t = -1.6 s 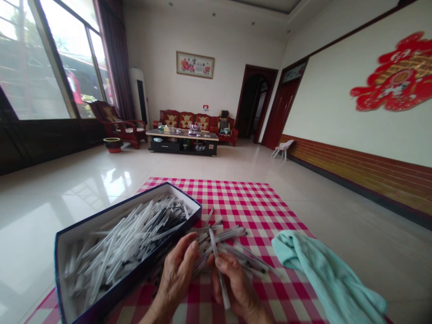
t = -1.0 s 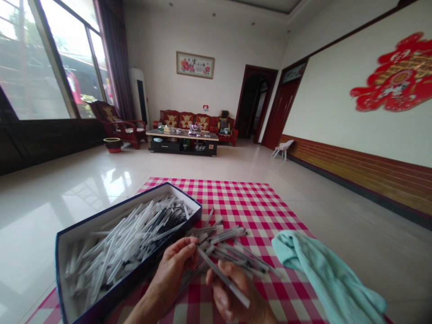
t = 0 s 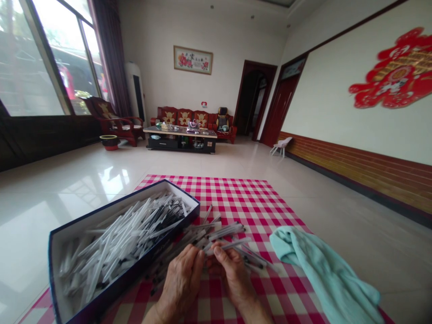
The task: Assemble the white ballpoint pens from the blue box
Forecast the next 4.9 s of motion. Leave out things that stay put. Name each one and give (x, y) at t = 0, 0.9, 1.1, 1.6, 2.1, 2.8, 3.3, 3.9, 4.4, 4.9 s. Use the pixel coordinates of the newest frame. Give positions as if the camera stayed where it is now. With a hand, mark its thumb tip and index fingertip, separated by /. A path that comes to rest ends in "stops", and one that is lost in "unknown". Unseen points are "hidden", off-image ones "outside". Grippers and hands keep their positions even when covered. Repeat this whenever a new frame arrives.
translucent white ballpoint pen: (227, 247) (227, 246) (227, 246) (226, 247) (230, 244) (230, 244) (230, 243) (231, 242) (225, 244) (213, 243)
thin pen ink refill: hidden hidden hidden hidden hidden hidden hidden (198, 239) (144, 219) hidden
left hand: (201, 252)/(202, 267) (203, 256)/(206, 258) (202, 254)/(202, 267) (201, 254)/(203, 265) (200, 254)/(202, 258) (161, 226)/(162, 219) (206, 257)/(210, 258) (179, 236)/(181, 245) (142, 216)/(137, 220) (186, 239)/(197, 223)
right hand: (216, 247)/(213, 247) (217, 247)/(214, 247) (216, 247)/(214, 248) (217, 247)/(214, 248) (225, 241)/(223, 239) (221, 243)/(219, 242) (220, 244)/(218, 244) (227, 239)/(224, 236) (219, 246)/(213, 249) (213, 253)/(204, 264)

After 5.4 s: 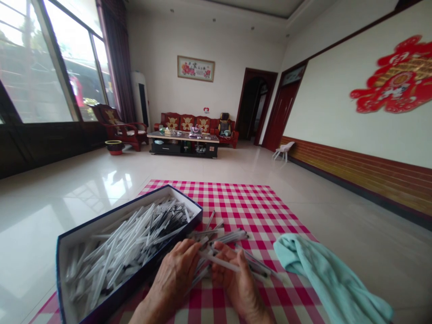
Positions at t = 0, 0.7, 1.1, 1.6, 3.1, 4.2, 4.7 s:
translucent white ballpoint pen: (220, 262) (228, 248) (225, 244) (232, 246) (232, 255) (130, 224) hidden
left hand: (197, 252)/(204, 250) (215, 267)/(218, 272) (223, 267)/(229, 281) (211, 280)/(218, 270) (219, 271)/(219, 288) (137, 225)/(137, 228) (152, 229)/(153, 229)
right hand: (240, 248)/(219, 244) (227, 250)/(220, 248) (226, 248)/(220, 247) (231, 248)/(223, 252) (240, 244)/(232, 245) (229, 251)/(217, 251) (235, 252)/(222, 251)

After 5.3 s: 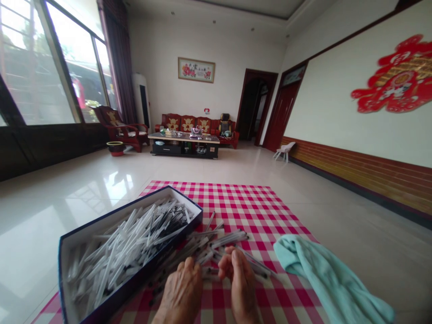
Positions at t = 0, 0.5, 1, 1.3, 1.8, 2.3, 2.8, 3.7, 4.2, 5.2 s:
translucent white ballpoint pen: hidden (201, 277) (231, 266) (228, 258) stops
left hand: (194, 277)/(198, 280) (209, 259)/(207, 244) (205, 251)/(205, 258) (206, 251)/(209, 262) (209, 257)/(208, 268) (208, 259)/(210, 267) (207, 257)/(206, 277) stops
right hand: (236, 253)/(226, 252) (218, 260)/(217, 254) (218, 261)/(213, 255) (221, 254)/(216, 258) stops

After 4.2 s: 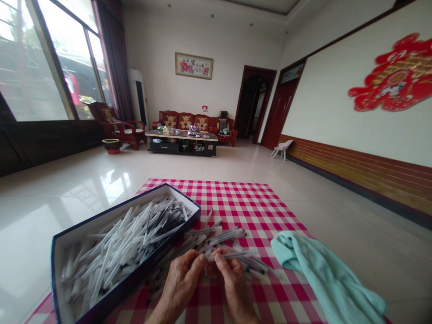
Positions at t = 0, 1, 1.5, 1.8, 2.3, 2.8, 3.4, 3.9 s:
translucent white ballpoint pen: (227, 256) (227, 256) (228, 256) (229, 256) (230, 254) (231, 254) (238, 252) (229, 256)
left hand: (205, 255)/(204, 273) (206, 255)/(204, 271) (205, 254)/(205, 269) (201, 250)/(196, 274) (201, 255)/(204, 254) (204, 250)/(201, 264) (127, 218)/(125, 214) (139, 223)/(140, 219)
right hand: (218, 253)/(214, 258) (218, 254)/(214, 258) (218, 254)/(214, 258) (219, 254)/(216, 254) (223, 250)/(220, 249) (223, 251)/(221, 250) (231, 247)/(225, 243) (219, 254)/(213, 255)

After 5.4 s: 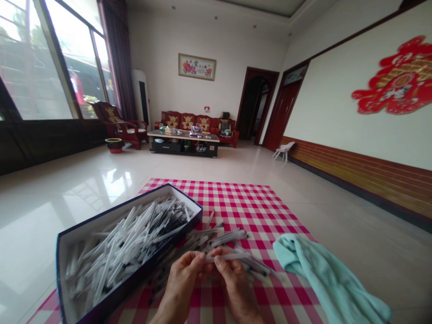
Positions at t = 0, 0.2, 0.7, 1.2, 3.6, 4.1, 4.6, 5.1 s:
translucent white ballpoint pen: (228, 257) (229, 254) (230, 252) (231, 250) (231, 248) (233, 252) (234, 250) (225, 253)
left hand: (208, 252)/(207, 259) (210, 262)/(212, 254) (211, 266)/(211, 280) (216, 265)/(214, 283) (224, 273)/(228, 271) (235, 280)/(235, 286) (225, 275)/(225, 274) (217, 280)/(225, 265)
right hand: (219, 255)/(215, 253) (220, 252)/(217, 254) (223, 251)/(219, 261) (223, 251)/(218, 264) (231, 250)/(222, 254) (237, 245)/(229, 247) (238, 245)/(227, 247) (231, 248)/(217, 251)

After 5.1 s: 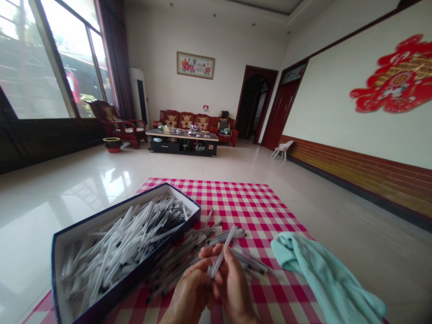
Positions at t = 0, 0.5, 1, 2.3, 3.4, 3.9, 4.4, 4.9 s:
left hand: (214, 278)/(222, 263) (218, 266)/(222, 265) unknown
right hand: (228, 247)/(215, 250) (225, 250)/(211, 248) (212, 260)/(198, 278) (213, 265)/(205, 271) (233, 242)/(225, 245) (217, 252)/(215, 252) stops

